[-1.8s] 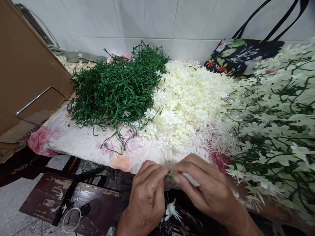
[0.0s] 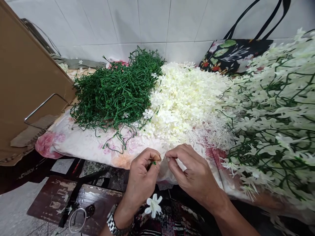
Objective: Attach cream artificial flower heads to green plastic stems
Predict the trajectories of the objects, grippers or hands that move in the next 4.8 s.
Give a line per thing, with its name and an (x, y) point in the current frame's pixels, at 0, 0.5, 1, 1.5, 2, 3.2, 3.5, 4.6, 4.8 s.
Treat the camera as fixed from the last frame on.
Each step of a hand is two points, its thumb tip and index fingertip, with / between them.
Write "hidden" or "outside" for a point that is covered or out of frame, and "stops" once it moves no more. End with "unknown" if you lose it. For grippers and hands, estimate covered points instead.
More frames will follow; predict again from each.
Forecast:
green plastic stem with cream flower: (155, 165) (161, 174) (155, 170) (152, 186) (150, 175) (153, 173) (155, 168) (166, 175) (164, 174)
cream flower head: hidden (167, 161) (165, 165) (160, 167) (161, 169) (167, 168) (170, 167) (170, 170) (168, 170)
left hand: (160, 160)/(159, 166) (159, 169)/(166, 176) (163, 165)/(165, 166) (163, 166)/(158, 164) (160, 168)/(160, 167) (159, 168)/(163, 167) (158, 164)/(166, 168) (164, 172)/(164, 188) (162, 170)/(162, 185)
right hand: (173, 158)/(167, 162) (176, 162)/(169, 166) (175, 165)/(166, 167) (169, 166)/(162, 169) (168, 167)/(163, 171) (171, 167)/(169, 171) (176, 166)/(174, 171) (175, 168)/(172, 172) (174, 168)/(172, 173)

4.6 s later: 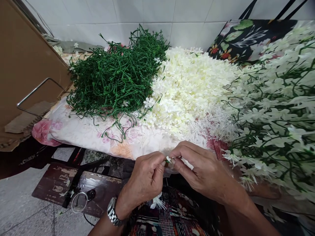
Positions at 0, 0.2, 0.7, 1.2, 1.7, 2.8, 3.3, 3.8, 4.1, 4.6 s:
green plastic stem with cream flower: (165, 164) (163, 163) (162, 163) (161, 161) (161, 161) (161, 160) (157, 160) (160, 157) (163, 156) (165, 156)
cream flower head: (169, 159) (168, 159) (165, 158) (165, 160) (165, 160) (164, 157) (161, 157) (164, 154) (165, 153) (167, 154)
left hand: (163, 161)/(163, 176) (161, 159)/(160, 174) (161, 158)/(160, 173) (160, 158)/(160, 172) (161, 158)/(160, 174) (160, 156)/(158, 171) (159, 155)/(159, 169) (159, 155)/(162, 167) (158, 155)/(160, 166) (160, 157)/(164, 166)
right hand: (175, 157)/(171, 162) (174, 157)/(171, 163) (170, 158)/(168, 163) (168, 160)/(167, 160) (171, 159)/(168, 164) (169, 158)/(166, 158) (172, 159)/(168, 152) (170, 154)/(165, 158) (171, 152)/(165, 156) (173, 153)/(168, 156)

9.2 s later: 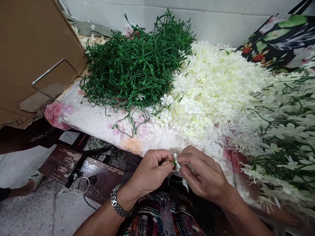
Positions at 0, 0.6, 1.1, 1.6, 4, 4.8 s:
left hand: (173, 164)/(169, 171) (183, 170)/(178, 178) (177, 163)/(171, 175) (179, 164)/(177, 176) (183, 130)/(187, 136) (176, 137)/(171, 133)
right hand: (184, 162)/(177, 165) (184, 170)/(178, 172) (182, 165)/(177, 169) (185, 170)/(182, 168) (249, 182)/(239, 173) (232, 159)/(223, 167)

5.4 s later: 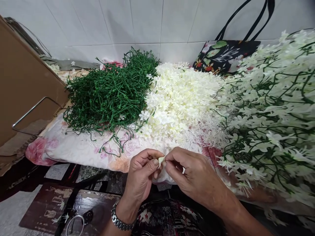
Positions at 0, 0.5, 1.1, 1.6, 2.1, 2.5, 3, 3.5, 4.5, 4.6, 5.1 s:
cream flower head: (161, 160) (164, 164) (159, 169) (161, 169) (163, 168) (162, 169) (162, 172) (150, 193) (157, 189) (158, 189) (159, 184)
green plastic stem: hidden (108, 147) (108, 147) (108, 147) (108, 153) (110, 157) (111, 167) (140, 193) (152, 188) (153, 189) (154, 184)
left hand: (163, 160)/(162, 158) (163, 165)/(167, 162) (156, 170)/(160, 174) (114, 163)/(123, 160) (102, 170)/(110, 173) (107, 167)/(112, 166) (100, 172)/(107, 179) (129, 195)/(134, 203) (151, 188)/(159, 189) (151, 188)/(159, 192) (153, 182)/(155, 198)
right hand: (169, 160)/(171, 171) (171, 162)/(170, 171) (163, 172)/(158, 168) unknown

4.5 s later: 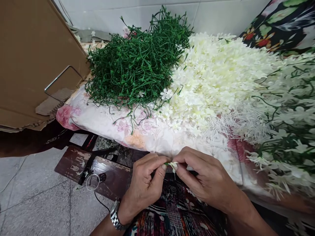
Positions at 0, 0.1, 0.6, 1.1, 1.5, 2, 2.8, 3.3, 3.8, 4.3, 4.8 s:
cream flower head: (173, 166) (174, 166) (175, 162) (174, 160) (176, 159) (176, 157) (169, 160) (176, 161) (177, 159) (178, 157) (170, 165)
green plastic stem: (167, 165) (168, 165) (169, 162) (169, 160) (171, 160) (172, 159) (164, 160) (172, 161) (173, 159) (174, 158) (164, 166)
left hand: (165, 164)/(173, 167) (165, 165)/(173, 170) (167, 160)/(167, 174) (169, 158)/(165, 173) (169, 160)/(167, 174) (171, 157)/(170, 172) (165, 158)/(170, 167) (170, 161)/(171, 175) (171, 159)/(174, 173) (172, 157)/(174, 171) (170, 162)/(169, 174)
right hand: (178, 163)/(173, 169) (179, 163)/(174, 168) (178, 160)/(175, 166) (178, 158)/(177, 165) (178, 157)/(177, 162) (178, 156)/(177, 160) (181, 164)/(177, 155) (182, 159)/(179, 165) (183, 157)/(180, 161) (182, 157)/(179, 162) (179, 168)/(172, 168)

